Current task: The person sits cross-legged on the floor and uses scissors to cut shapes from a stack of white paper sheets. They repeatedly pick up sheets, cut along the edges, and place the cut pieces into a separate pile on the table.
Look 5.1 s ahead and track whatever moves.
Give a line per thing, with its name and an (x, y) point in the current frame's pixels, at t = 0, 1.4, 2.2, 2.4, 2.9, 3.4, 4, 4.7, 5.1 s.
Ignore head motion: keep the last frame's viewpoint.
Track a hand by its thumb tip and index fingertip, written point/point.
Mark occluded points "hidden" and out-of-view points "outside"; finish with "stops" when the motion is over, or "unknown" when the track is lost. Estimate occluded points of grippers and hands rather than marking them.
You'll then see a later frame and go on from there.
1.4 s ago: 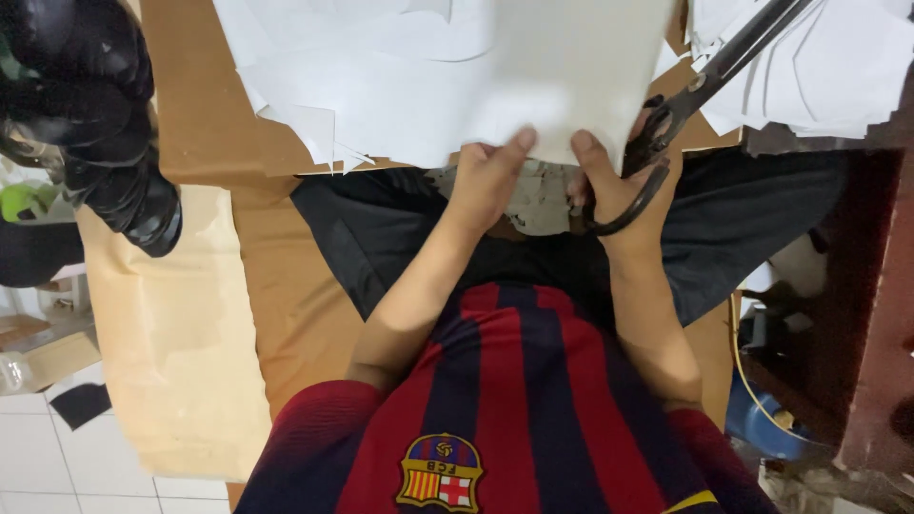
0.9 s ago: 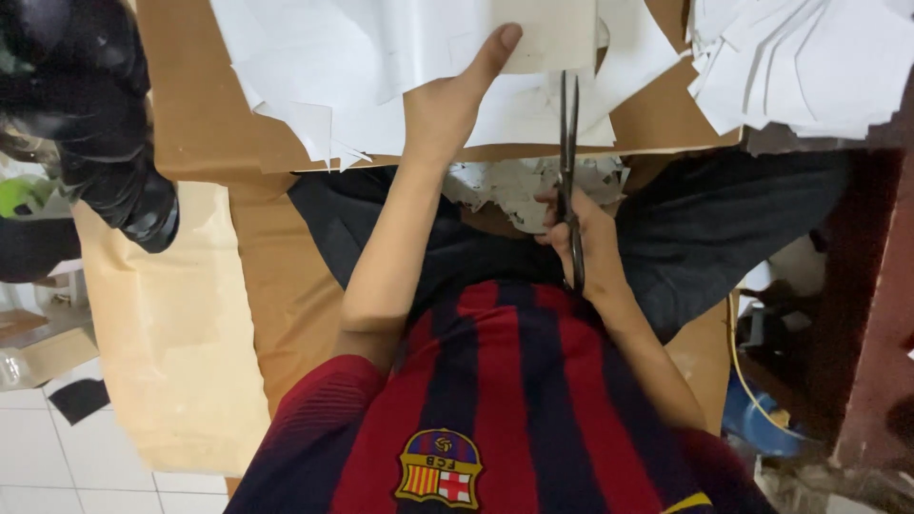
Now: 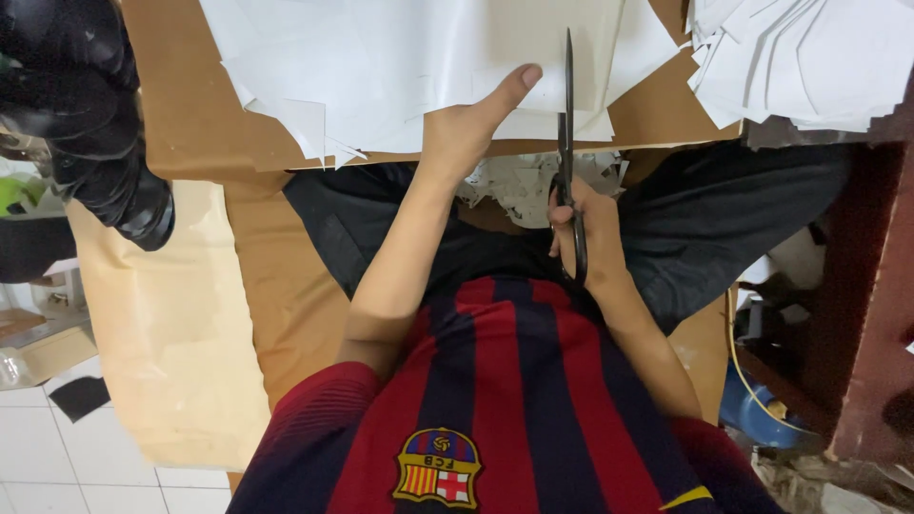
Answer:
large black scissors: (566, 160) (571, 154) (572, 150) (588, 147) (595, 126) (587, 47) outside (567, 180) (589, 134)
long white paper sheet: (493, 43) (500, 71) (490, 78) (489, 92) (415, 78) (434, 54) (460, 32) (439, 45) (476, 84)
white paper offcut: hidden hidden (556, 43) (556, 43) (556, 43) (556, 43) outside (514, 209) hidden
left hand: (534, 69)/(521, 106) (542, 118)/(512, 72) (522, 143)/(511, 83) (515, 177)/(507, 107) (420, 109)/(394, 74) (446, 77)/(442, 73) (479, 70)/(473, 57) (444, 67)/(444, 62) (477, 108)/(449, 70)
right hand: (550, 193)/(554, 215) (560, 202)/(543, 181) (560, 185)/(561, 217) (574, 183)/(571, 201) (559, 173)/(572, 178) (544, 97)/(604, 73) (538, 49)/(611, 35) (549, 214)/(587, 176) (542, 176)/(566, 142)

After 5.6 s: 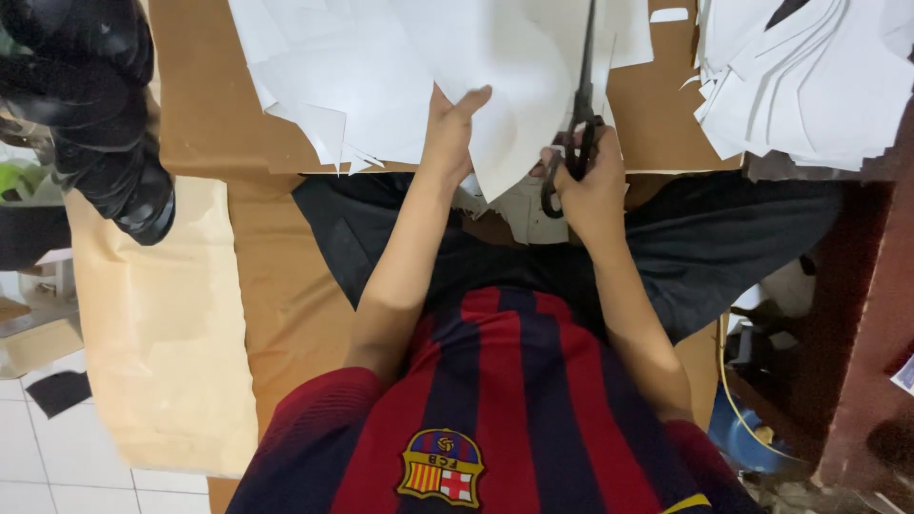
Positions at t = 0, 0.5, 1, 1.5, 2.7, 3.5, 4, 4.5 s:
large black scissors: (583, 103) (539, 57) stops
long white paper sheet: (486, 64) (461, 5) (452, 2) outside stops
stack of leaf-shaped paper cutouts: (731, 36) (731, 36) (731, 36) (731, 36) (731, 36) (731, 36) outside outside
left hand: (494, 89)/(458, 60) (483, 73)/(430, 34) (473, 72)/(419, 16) outside outside outside outside outside
right hand: (541, 151)/(566, 144) (533, 100)/(565, 66) outside outside outside outside outside outside

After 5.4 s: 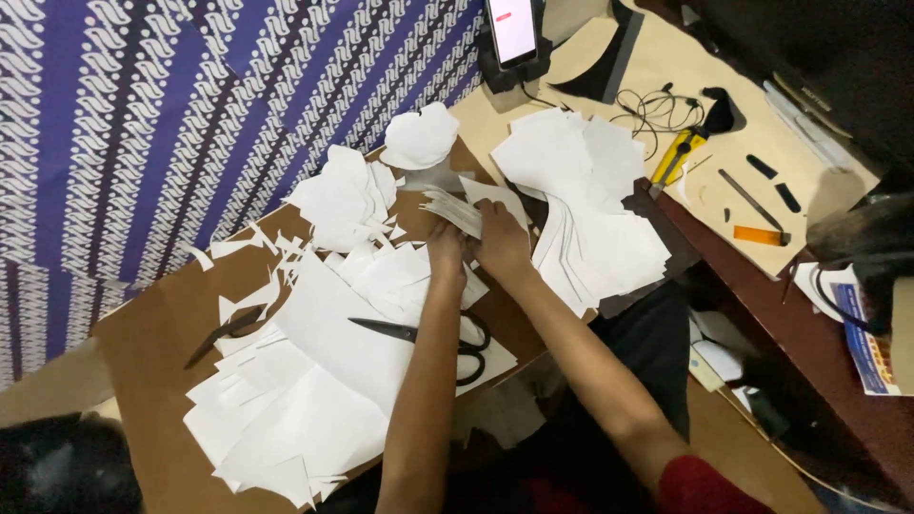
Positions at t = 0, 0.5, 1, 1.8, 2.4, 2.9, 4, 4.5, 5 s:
stack of leaf-shaped paper cutouts: (464, 211) (460, 172) (422, 106) (424, 116) (417, 122) stops
leaf-shaped white paper cutout: (503, 204) (503, 204) (503, 204) (503, 204) (503, 204) (489, 202) (475, 209) (472, 198) (418, 98)
stack of large hourglass-shaped paper cutouts: (586, 207) (586, 207) (586, 207) (586, 207) (586, 207) (568, 197) (556, 198) (567, 207) (567, 193)
left hand: (456, 225)/(452, 215) (442, 175)/(430, 165) (381, 145)/(397, 144) (415, 172)/(410, 165) (412, 176)/(405, 171) (502, 214)/(485, 201) (483, 212)/(453, 211) (475, 194)/(456, 199) (408, 104)/(394, 110)
right hand: (474, 247)/(478, 207) (449, 167)/(480, 170) (425, 92)/(458, 105) (440, 128)/(467, 127) (445, 183)/(448, 175) (568, 209)/(582, 195) (542, 188)/(585, 170) (551, 196)/(608, 179) (552, 188)/(607, 174)

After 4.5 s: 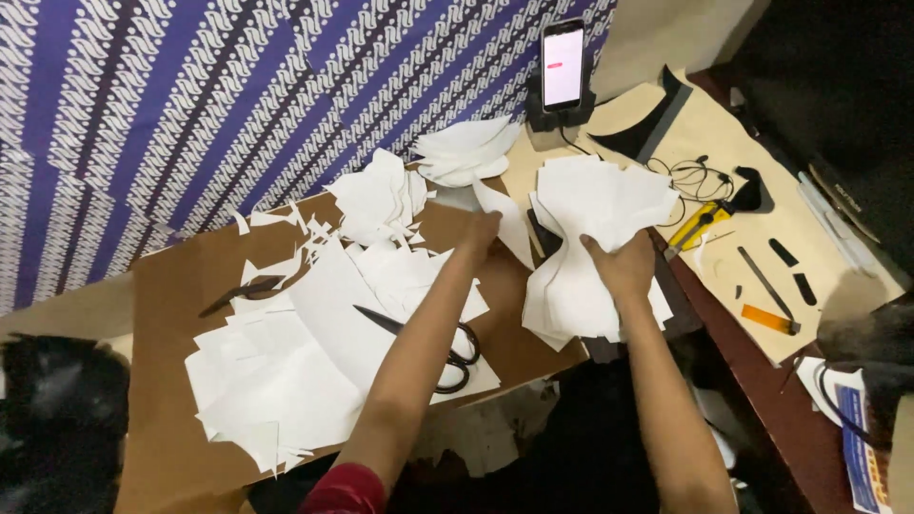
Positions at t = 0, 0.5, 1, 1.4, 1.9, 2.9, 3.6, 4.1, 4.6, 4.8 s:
leaf-shaped white paper cutout: (506, 220) (476, 118) (470, 128) stops
loose curved white paper cutouts: hidden hidden hidden hidden hidden (635, 194) (671, 183) (616, 218) (627, 207) (693, 176)
left hand: (509, 218)/(490, 220) (466, 122)/(452, 126) (471, 117)/(476, 104) (557, 200)/(550, 211) (597, 241)/(584, 251) (603, 213)/(561, 232) (584, 220)/(567, 214) (562, 217)/(554, 209) (518, 209)/(549, 198) (558, 202)/(536, 222)
right hand: (581, 232)/(641, 228) (583, 225)/(640, 224) (585, 225)/(632, 227) (593, 217)/(653, 223) (586, 231)/(625, 240) (620, 216)/(628, 209) (685, 179)/(718, 153) (627, 196)/(647, 166) (648, 183)/(650, 166) (699, 167)/(705, 138)

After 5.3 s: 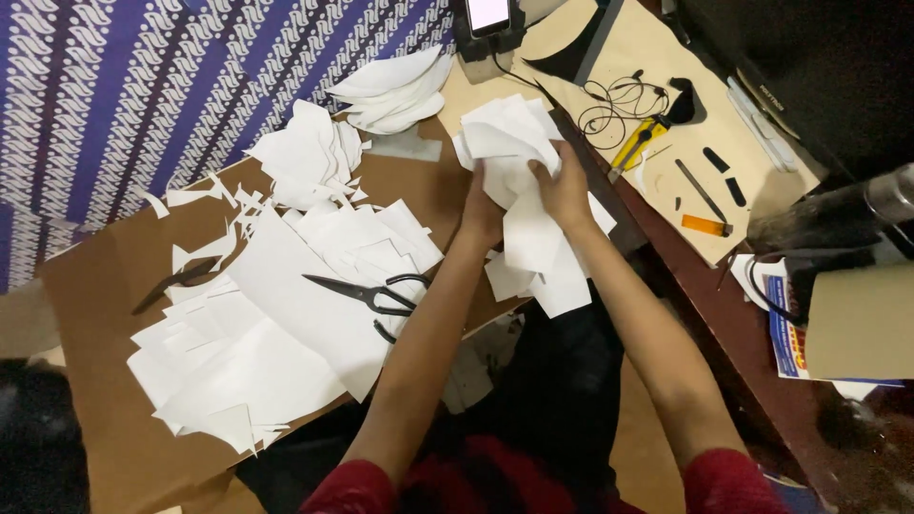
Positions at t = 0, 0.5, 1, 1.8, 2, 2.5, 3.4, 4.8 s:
large black scissors: (366, 294) (366, 294) (366, 294) (366, 294) (366, 294) (366, 294) (366, 294) (468, 290)
stack of large hourglass-shaped paper cutouts: (531, 200) (537, 193) (547, 167) (611, 136) (663, 86) (659, 81) (554, 97) (539, 271)
left hand: (481, 140)/(504, 159) (528, 145)/(513, 161) (538, 135)/(503, 137) (580, 107)/(527, 100) (628, 62)/(562, 52) (588, 109)/(564, 90) (428, 270)/(430, 262) (291, 297)/(256, 284)
right hand: (532, 162)/(544, 145) (513, 211)/(566, 144) (529, 211)/(538, 189) (634, 201)/(644, 198) (669, 150)/(686, 137) (675, 128)/(710, 117) (602, 157)/(605, 134) (446, 324)/(454, 305)

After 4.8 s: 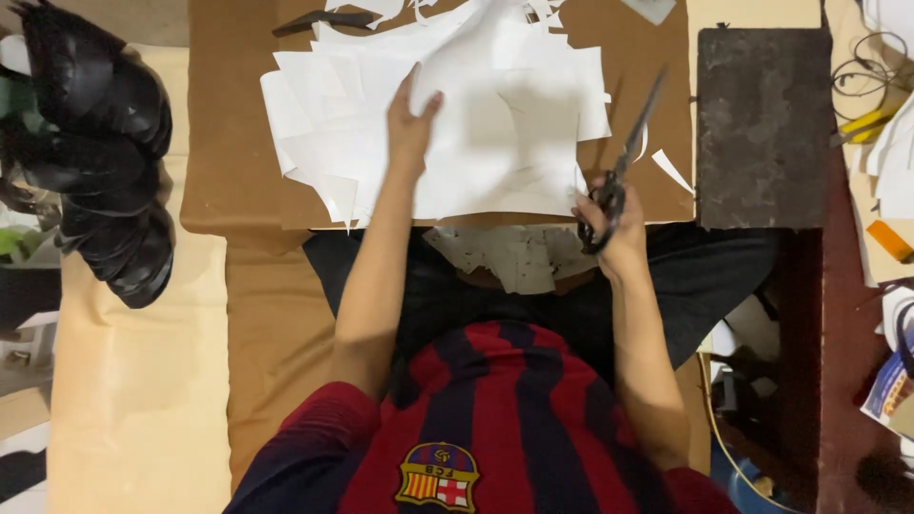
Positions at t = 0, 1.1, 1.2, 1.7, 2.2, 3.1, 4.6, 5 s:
large black scissors: (617, 174) (615, 206) (616, 201) (591, 187) (594, 118) (604, 179) (612, 215) (563, 232)
long white paper sheet: (464, 86) (500, 179) (499, 167) (459, 148) (453, 142) (492, 145) (430, 120) (478, 113)
left hand: (440, 93)/(409, 61) (507, 207)/(491, 179) (494, 194)/(477, 169) (507, 176)/(483, 152) (477, 175)/(450, 147) (496, 179)/(494, 163) (453, 145)/(446, 141) (514, 150)/(491, 117)
right hand: (578, 196)/(593, 183) (553, 205)/(580, 211) (551, 205)/(579, 210) (534, 205)/(563, 203) (589, 153)/(628, 122) (557, 197)/(579, 200) (608, 240)/(576, 233) (549, 261)/(534, 250)

